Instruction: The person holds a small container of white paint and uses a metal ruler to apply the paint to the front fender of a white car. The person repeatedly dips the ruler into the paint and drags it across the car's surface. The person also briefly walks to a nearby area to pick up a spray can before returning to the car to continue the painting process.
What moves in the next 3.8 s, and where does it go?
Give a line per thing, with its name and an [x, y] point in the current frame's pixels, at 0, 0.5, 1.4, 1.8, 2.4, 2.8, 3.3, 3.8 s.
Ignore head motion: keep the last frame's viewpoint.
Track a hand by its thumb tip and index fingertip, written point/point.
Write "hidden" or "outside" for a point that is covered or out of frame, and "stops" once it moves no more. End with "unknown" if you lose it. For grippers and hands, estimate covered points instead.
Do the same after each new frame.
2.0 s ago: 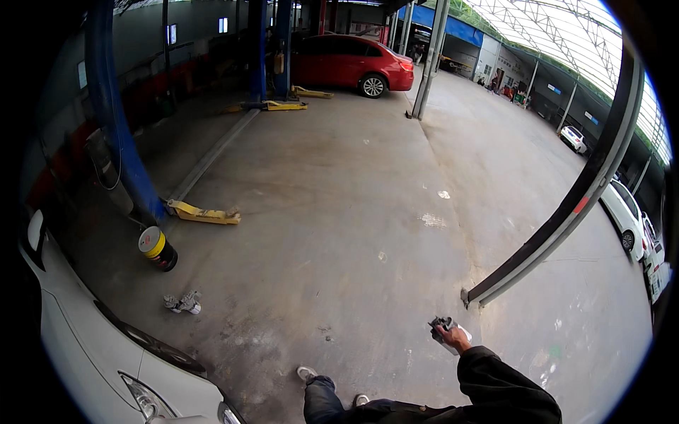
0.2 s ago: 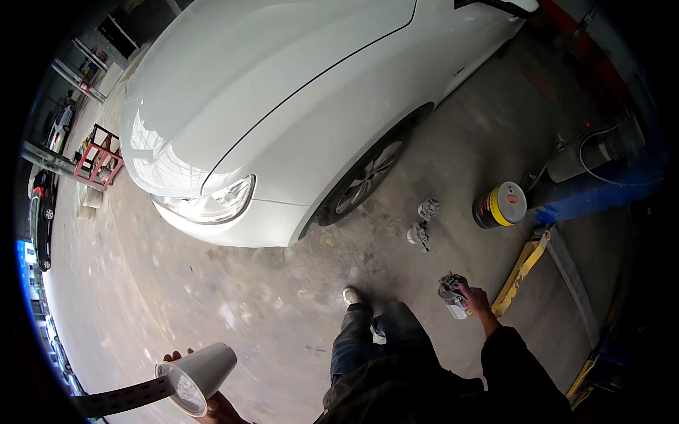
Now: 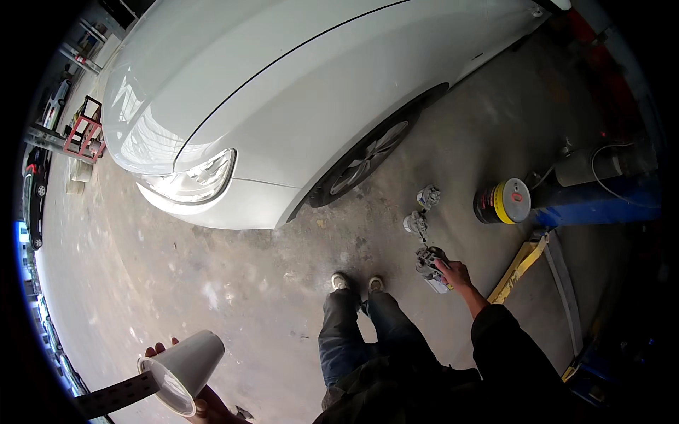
plastic cup of white paint: [185, 371] [277, 295] [339, 245] [350, 242] [354, 241] [360, 238] stops
metal mixing ruler: [120, 395] [230, 309] [296, 213] [314, 203] [325, 195] [341, 191] [336, 189] [341, 187]
paint can with grey pouring lid and handle: [433, 268] [394, 223] [414, 217] [394, 233] [381, 238] [386, 235] [388, 234] [391, 233]
left hand: [176, 395]/[135, 348] [293, 306]/[250, 283] [354, 259]/[333, 232] [363, 256]/[345, 228] [365, 256]/[347, 228] [370, 252]/[354, 225] stops
right hand: [436, 262]/[441, 277] [396, 224]/[407, 227] [424, 219]/[446, 209] [413, 241]/[436, 225] [401, 246]/[417, 228] [405, 249]/[427, 226] [408, 246]/[428, 226] [410, 249]/[433, 223]

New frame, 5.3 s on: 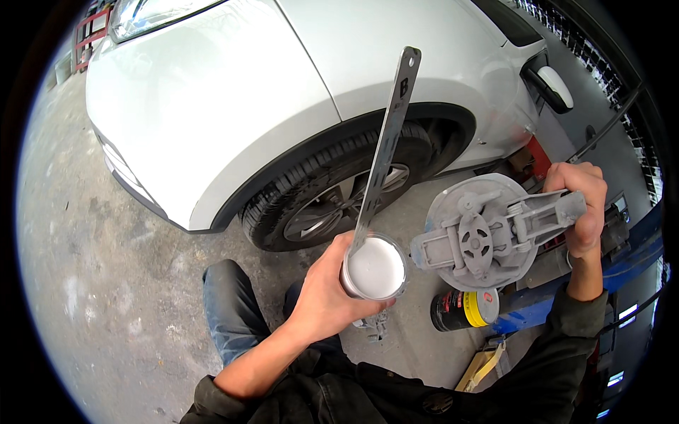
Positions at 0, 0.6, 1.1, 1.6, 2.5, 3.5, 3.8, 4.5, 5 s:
plastic cup of white paint: [375, 268] [371, 268] [324, 288] [300, 308] [351, 298] [333, 292] [331, 291] [332, 277] [327, 278]
metal mixing ruler: [386, 151] [373, 156] [251, 189] [236, 225] [335, 197] [494, 217] [487, 220] [457, 196] [500, 228]
paint can with grey pouring lid and handle: [483, 233] [502, 212] [460, 305] [389, 359] stops
left hand: [389, 302]/[369, 237] [387, 301]/[366, 238] [347, 322]/[311, 255] [331, 337]/[273, 269] [357, 332]/[351, 268] [348, 328]/[333, 263] [348, 327]/[332, 262] [348, 310]/[330, 247] [344, 309]/[325, 247]
right hand: [585, 225]/[560, 201] [592, 218]/[562, 201] [473, 306]/[464, 314] [385, 361]/[380, 362] [362, 261]/[360, 243] [488, 236]/[477, 225] [470, 246]/[466, 231] [472, 186]/[463, 191] [581, 217]/[553, 200]

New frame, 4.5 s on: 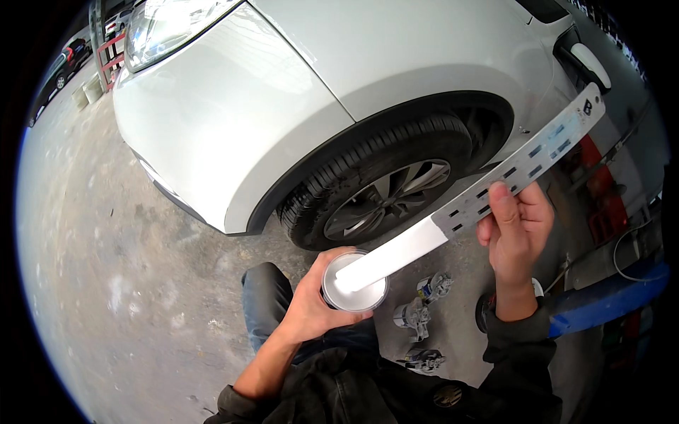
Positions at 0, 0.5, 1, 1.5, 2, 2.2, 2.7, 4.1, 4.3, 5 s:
plastic cup of white paint: [355, 282] [350, 283] [352, 281] [353, 281] [357, 261] [351, 267] [348, 265] [353, 305] [351, 287] [360, 268]
metal mixing ruler: [480, 199] [524, 239] [531, 245] [457, 201] [431, 208] [475, 173] [485, 171] [447, 204] [447, 197] [474, 176]
left hand: [369, 316]/[355, 252] [366, 314]/[349, 251] [368, 314]/[352, 252] [370, 314]/[353, 251] [373, 298]/[356, 232] [370, 300]/[353, 236] [368, 298]/[350, 231] [345, 347]/[369, 276] [357, 327]/[362, 257] [377, 301]/[362, 233]
right hand: [495, 188]/[487, 193] [619, 230]/[589, 205] [613, 245]/[584, 217] [404, 249]/[407, 244] [387, 245]/[396, 237] [414, 215]/[417, 215] [423, 215]/[426, 214] [388, 283]/[400, 264] [397, 262]/[407, 250] [423, 218]/[431, 221]

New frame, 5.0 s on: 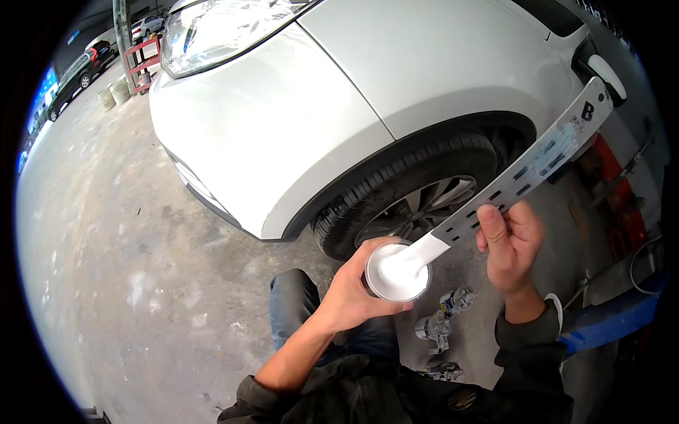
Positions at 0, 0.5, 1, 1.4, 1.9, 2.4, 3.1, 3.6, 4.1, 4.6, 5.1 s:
plastic cup of white paint: [398, 272] [392, 265] [393, 263] [393, 267] [390, 268] [391, 272] [400, 197] [389, 178] [396, 181] [395, 181] [387, 177]
metal mixing ruler: [504, 191] [513, 186] [493, 192] [504, 194] [481, 188] [485, 189] [461, 126] [466, 74] [451, 88] [455, 86] [451, 75]
left hand: [412, 304]/[401, 241] [406, 300]/[394, 237] [406, 299]/[394, 235] [405, 302]/[396, 239] [405, 303]/[396, 239] [404, 303]/[396, 241] [418, 227]/[395, 172] [411, 204]/[392, 151] [414, 206]/[395, 155] [412, 207]/[394, 154] [410, 204]/[389, 150]
right hand: [460, 227]/[466, 230] [471, 217]/[473, 223] [451, 226]/[454, 222] [448, 236]/[444, 202] [441, 229]/[447, 223] [446, 222]/[449, 217] [443, 152]/[444, 158] [445, 101]/[464, 119] [441, 110]/[456, 130] [442, 102]/[453, 121] [445, 101]/[460, 122]

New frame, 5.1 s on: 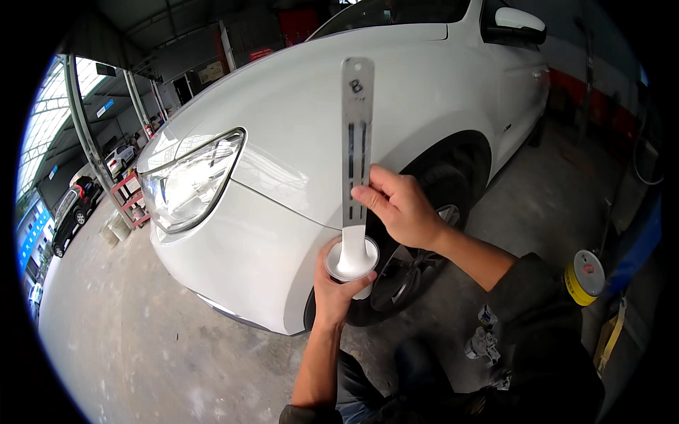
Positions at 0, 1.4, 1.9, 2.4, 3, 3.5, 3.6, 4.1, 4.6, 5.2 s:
plastic cup of white paint: [352, 262] [361, 260] [359, 260] [361, 259] [361, 259] [360, 261] [360, 261] [356, 263] [360, 261] [365, 278]
metal mixing ruler: [355, 164] [368, 189] [384, 166] [376, 165] [384, 155] [352, 182] [351, 184] [366, 163] [360, 177] [357, 193]
left hand: [378, 275]/[347, 238] [382, 274]/[354, 236] [383, 274]/[353, 239] [384, 274]/[353, 239] [383, 274]/[354, 237] [381, 277]/[355, 241] [381, 277]/[355, 240] [379, 278]/[352, 241] [382, 276]/[355, 239] [380, 303]/[367, 256]
right hand: [358, 191]/[382, 197] [368, 207]/[388, 214] [368, 196]/[389, 206] [369, 197]/[388, 205] [370, 193]/[389, 203] [339, 214]/[339, 207] [348, 218]/[347, 212] [357, 194]/[370, 193] [360, 201]/[366, 198] [355, 242]/[358, 236]

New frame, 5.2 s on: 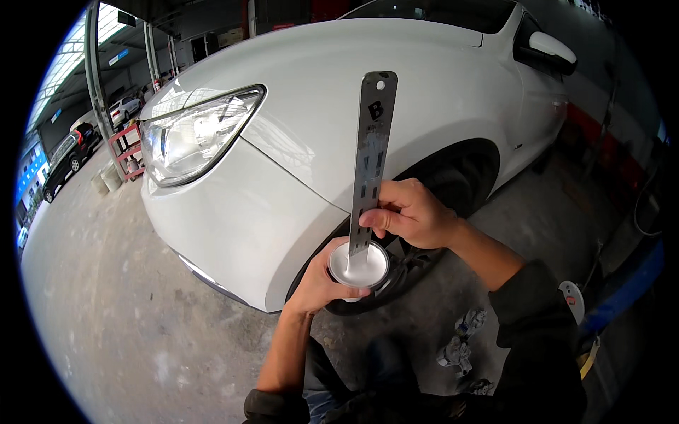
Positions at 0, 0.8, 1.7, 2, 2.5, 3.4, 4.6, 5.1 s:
plastic cup of white paint: [358, 266] [356, 297] [365, 276] [368, 259] [349, 242] stops
metal mixing ruler: [369, 175] [381, 206] [418, 189] [410, 169] [393, 136] [387, 149] [391, 145] [383, 144]
left hand: [370, 294]/[363, 243] [370, 320]/[355, 270] [390, 292]/[359, 256] [386, 277]/[361, 236] [372, 258]/[349, 217] [374, 258]/[350, 221] [369, 260]/[345, 224] [371, 261]/[343, 226]
right hand: [360, 225]/[362, 220] [377, 249]/[382, 250] [401, 217]/[402, 213] [391, 191]/[402, 199] [380, 156]/[395, 168] [374, 171]/[387, 180] [389, 145]/[397, 161] [392, 120]/[388, 134]

